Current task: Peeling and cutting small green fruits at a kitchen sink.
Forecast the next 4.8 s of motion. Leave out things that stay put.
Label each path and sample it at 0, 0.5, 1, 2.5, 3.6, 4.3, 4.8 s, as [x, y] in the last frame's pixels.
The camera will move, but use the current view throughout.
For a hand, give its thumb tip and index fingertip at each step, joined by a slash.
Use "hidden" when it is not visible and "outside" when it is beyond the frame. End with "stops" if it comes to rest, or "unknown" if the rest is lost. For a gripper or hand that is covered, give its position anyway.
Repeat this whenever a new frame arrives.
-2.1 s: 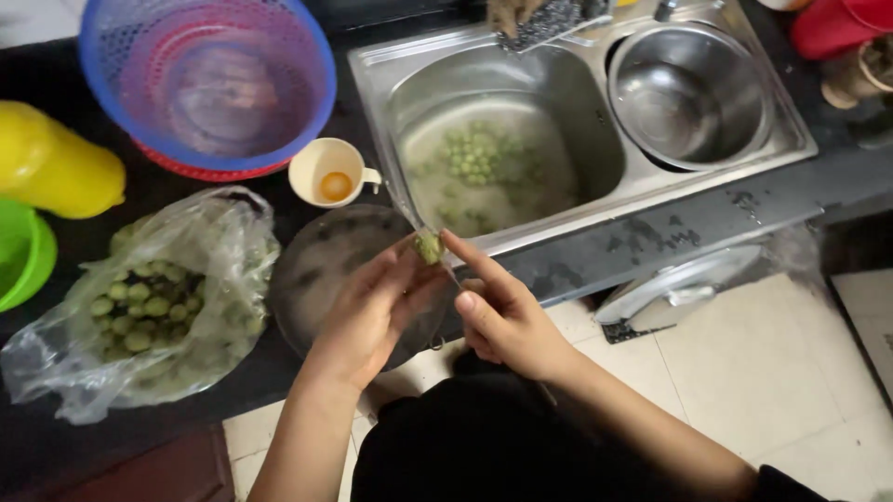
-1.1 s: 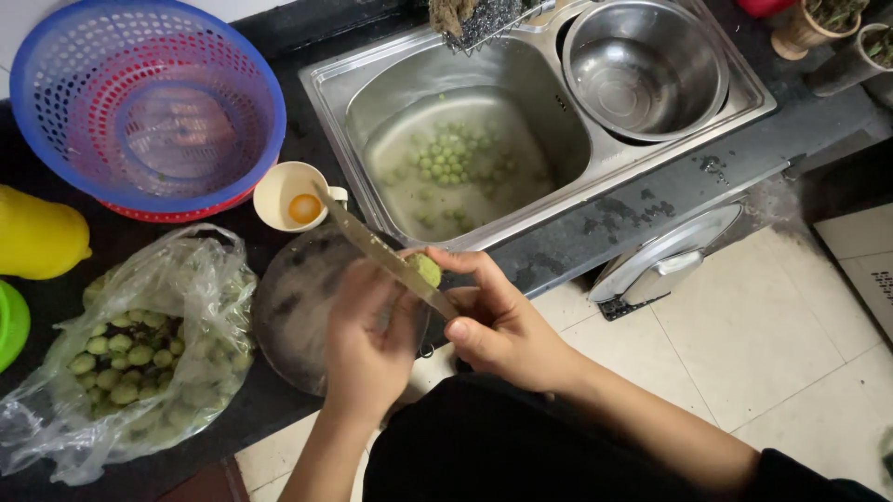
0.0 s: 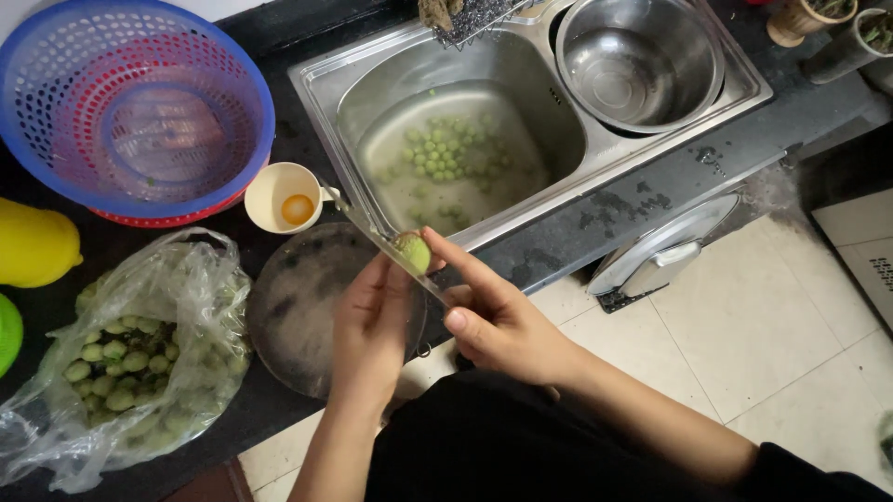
large cleaver knife: [414, 272] [401, 284] [402, 281] [405, 295] [490, 225] [456, 222] [438, 234]
small green fruit: [413, 252] [411, 267] [414, 269] [425, 269] hidden hidden hidden
small green fruit: hidden hidden hidden hidden hidden [154, 320] [378, 246]
left hand: [402, 266]/[419, 238] [407, 294]/[416, 258] [414, 292]/[413, 252] [400, 303]/[401, 275] [167, 348]/[166, 337] [174, 330]/[149, 326] [380, 263]/[375, 233]
right hand: [452, 318]/[430, 237] [445, 339]/[425, 248] [450, 338]/[426, 255] [444, 348]/[435, 252] [503, 238]/[484, 236] [469, 253]/[450, 238] [461, 252]/[418, 243]

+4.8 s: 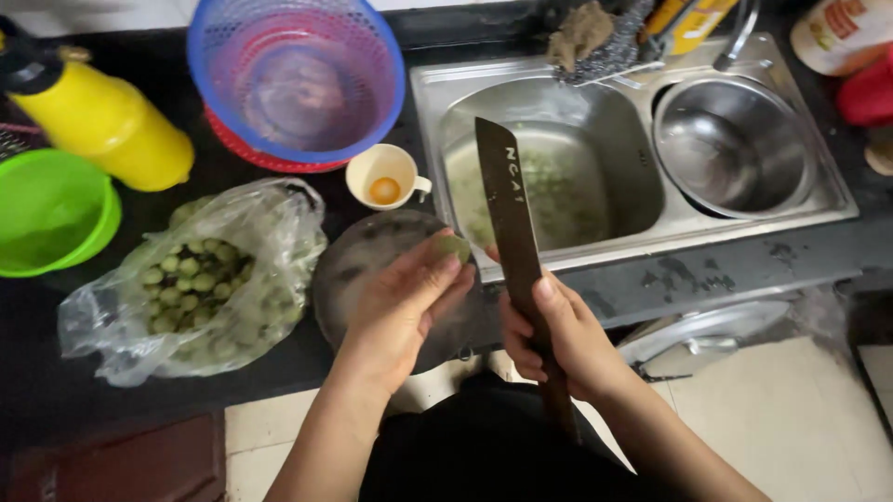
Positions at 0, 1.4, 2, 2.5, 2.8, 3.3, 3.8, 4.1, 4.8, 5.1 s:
large cleaver knife: [519, 251] [483, 312] [477, 335] [474, 334] [486, 293] [487, 289] [487, 283] [491, 281] [486, 285] [469, 295]
small green fruit: [449, 250] [479, 247] [464, 254] [464, 258] [475, 268] [492, 271] [500, 275] [497, 276] [496, 275] [480, 279]
left hand: [450, 266]/[447, 237] [464, 258]/[499, 240] [455, 262]/[490, 252] [446, 268]/[471, 251] [467, 285]/[471, 253] [479, 301]/[494, 272] [486, 299]/[497, 260] [479, 299]/[493, 253] [480, 302]/[487, 284] [455, 313]/[458, 293]
right hand: [543, 273]/[492, 255] [502, 370]/[533, 245] [497, 394]/[527, 253] [495, 390]/[520, 259] [508, 358]/[516, 254] [512, 348]/[507, 254] [516, 347]/[507, 258] [526, 338]/[501, 262] [512, 346]/[508, 260] [501, 354]/[507, 266]

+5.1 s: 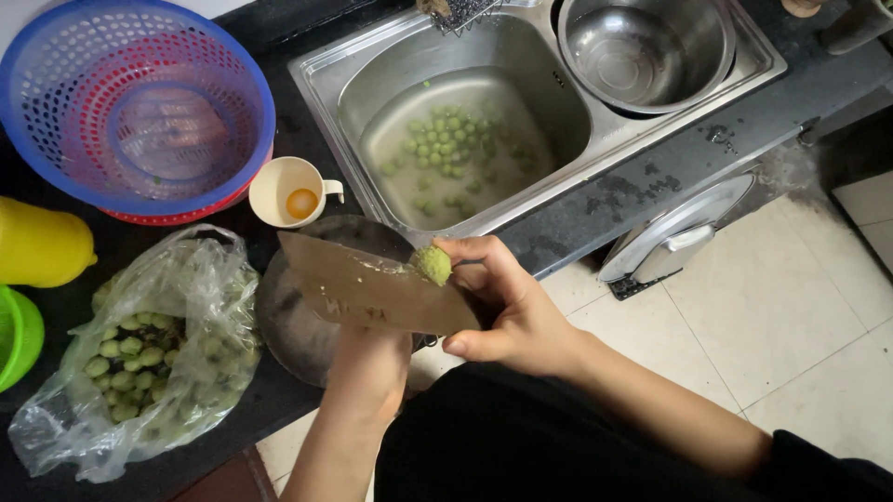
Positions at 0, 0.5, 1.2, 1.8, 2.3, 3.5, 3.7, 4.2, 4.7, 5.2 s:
large cleaver knife: [402, 297] [427, 255] [456, 254] [427, 275] [429, 261] [396, 270] [391, 284] [413, 247] [519, 234] [473, 241]
small green fruit: [431, 264] [416, 235] [434, 238] [431, 243] [433, 243] [414, 256] [417, 257] [426, 242] hidden hidden
left hand: [413, 307]/[414, 283] [413, 257]/[417, 234] [422, 255]/[438, 234] [423, 273]/[434, 238] [432, 265]/[428, 221] [398, 281]/[408, 265] [392, 293]/[406, 281] [405, 263]/[418, 260] [380, 193]/[391, 210] [184, 365]/[186, 354]
right hand: [449, 351]/[439, 252] [461, 294]/[432, 235] [477, 290]/[454, 221] [450, 331]/[447, 226] [456, 314]/[444, 222] [437, 330]/[425, 239] [431, 339]/[431, 244] [442, 295]/[439, 234] [527, 240]/[507, 253] [477, 252]/[457, 245]

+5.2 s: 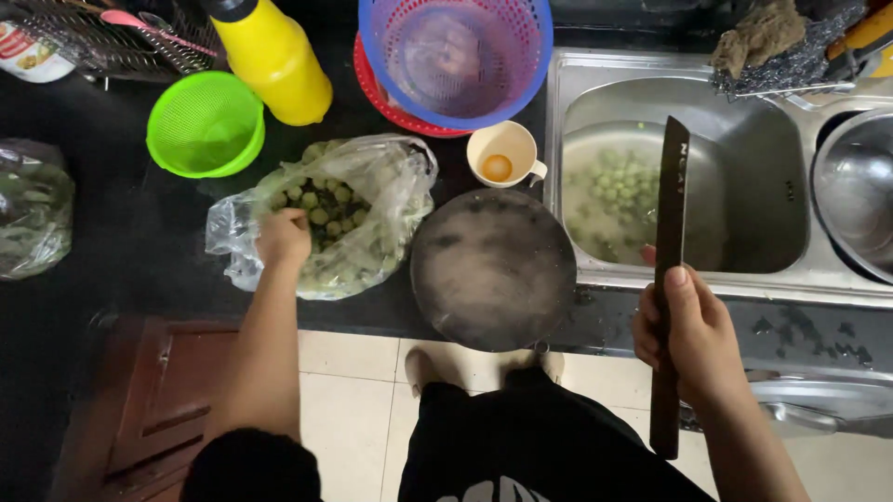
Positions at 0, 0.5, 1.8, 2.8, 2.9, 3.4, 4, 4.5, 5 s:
large cleaver knife: [670, 258] [673, 267] [681, 249] [646, 271] [643, 270] [653, 262] [661, 267] [641, 269] [660, 248]
small green fruit: hidden [307, 197] [613, 232] [639, 252] [638, 252] [657, 257] [658, 256] [607, 262] [594, 215]
left hand: [299, 223]/[303, 215] [314, 206]/[305, 193] [597, 237]/[607, 207] [634, 274]/[645, 237] [637, 275]/[646, 244] [628, 278]/[672, 248] [649, 278]/[672, 236] [588, 274]/[600, 258] [590, 244]/[586, 202]
right hand: [675, 270]/[643, 253] [677, 283]/[645, 262] [697, 285]/[649, 252] [666, 350]/[676, 238] [664, 352]/[674, 240] [676, 353]/[669, 248] [708, 349]/[664, 240] [657, 347]/[670, 250] [679, 315]/[656, 235]

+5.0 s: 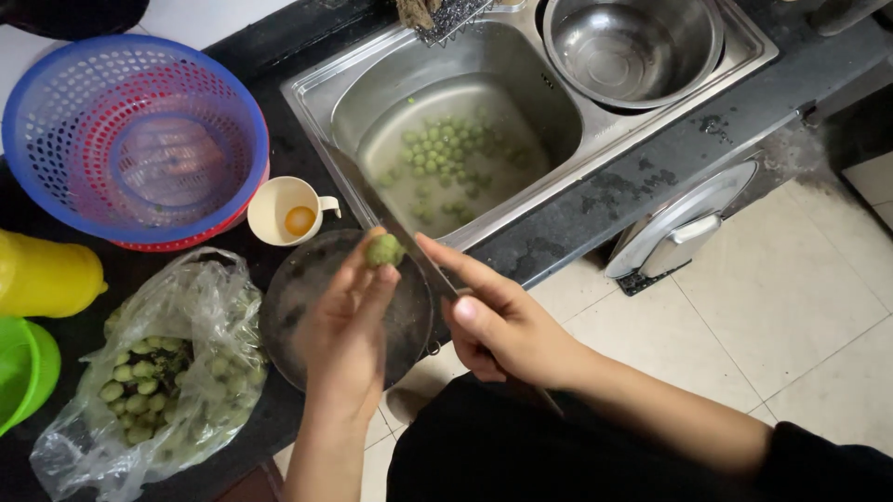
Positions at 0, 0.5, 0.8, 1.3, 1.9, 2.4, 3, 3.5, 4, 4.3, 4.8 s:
large cleaver knife: [421, 259] [400, 287] [400, 304] [392, 300] [409, 270] [522, 237] [432, 290] [456, 324] [434, 293] [433, 264] [428, 278]
small green fruit: [384, 251] [402, 265] [409, 272] [418, 278] [416, 263] hidden hidden hidden hidden hidden hidden
left hand: [390, 280]/[376, 241] [400, 288]/[408, 262] [402, 311]/[414, 274] [414, 303]/[416, 267] [405, 280]/[406, 253] [360, 200]/[361, 197] [221, 406]/[220, 396] [208, 350]/[207, 338] [189, 359]/[190, 354] [148, 384]/[152, 376] [322, 302]/[336, 267]
right hand: [458, 310]/[425, 244] [447, 339]/[421, 250] [449, 357]/[423, 255] [455, 360]/[428, 269] [445, 311]/[429, 249] [534, 237]/[516, 268] [436, 290]/[426, 296] [457, 332]/[442, 312] [442, 299]/[425, 298] [444, 278]/[428, 278] [451, 303]/[424, 269]

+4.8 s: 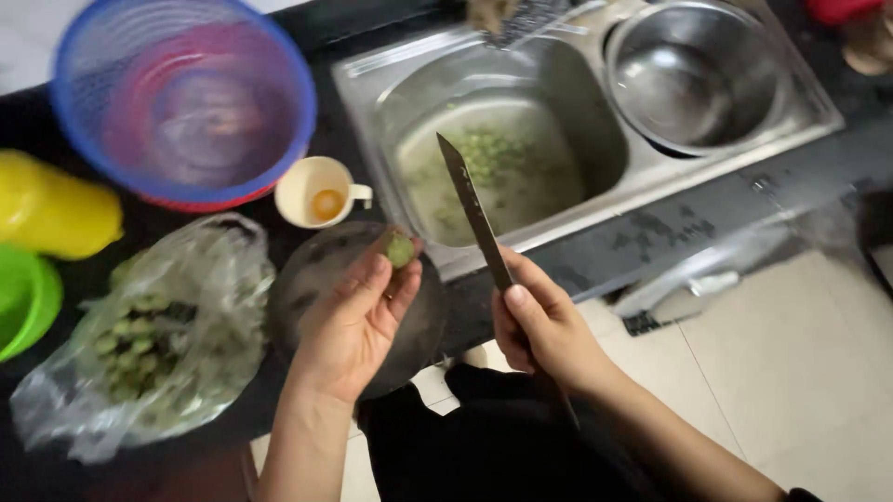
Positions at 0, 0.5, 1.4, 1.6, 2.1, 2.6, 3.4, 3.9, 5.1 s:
large cleaver knife: [494, 258] [494, 285] [506, 271] [508, 279] [492, 272] [492, 259] [508, 253] [492, 271] [552, 248]
small green fruit: [399, 251] [500, 256] [504, 256] [505, 257] [506, 265] [495, 254] [498, 246] [490, 250] [458, 179]
left hand: [380, 262]/[396, 230] [489, 279]/[500, 247] [490, 275]/[505, 232] [495, 274]/[509, 246] [487, 282]/[510, 259] [483, 277]/[498, 245] [493, 250]/[499, 234] [498, 266]/[511, 241] [453, 162]/[440, 179]
right hand: [515, 287]/[489, 248] [522, 338]/[521, 245] [538, 330]/[517, 249] [535, 336]/[520, 242] [520, 332]/[509, 252] [518, 309]/[508, 240] [534, 287]/[513, 238] [514, 315]/[501, 242] [574, 275]/[546, 245]

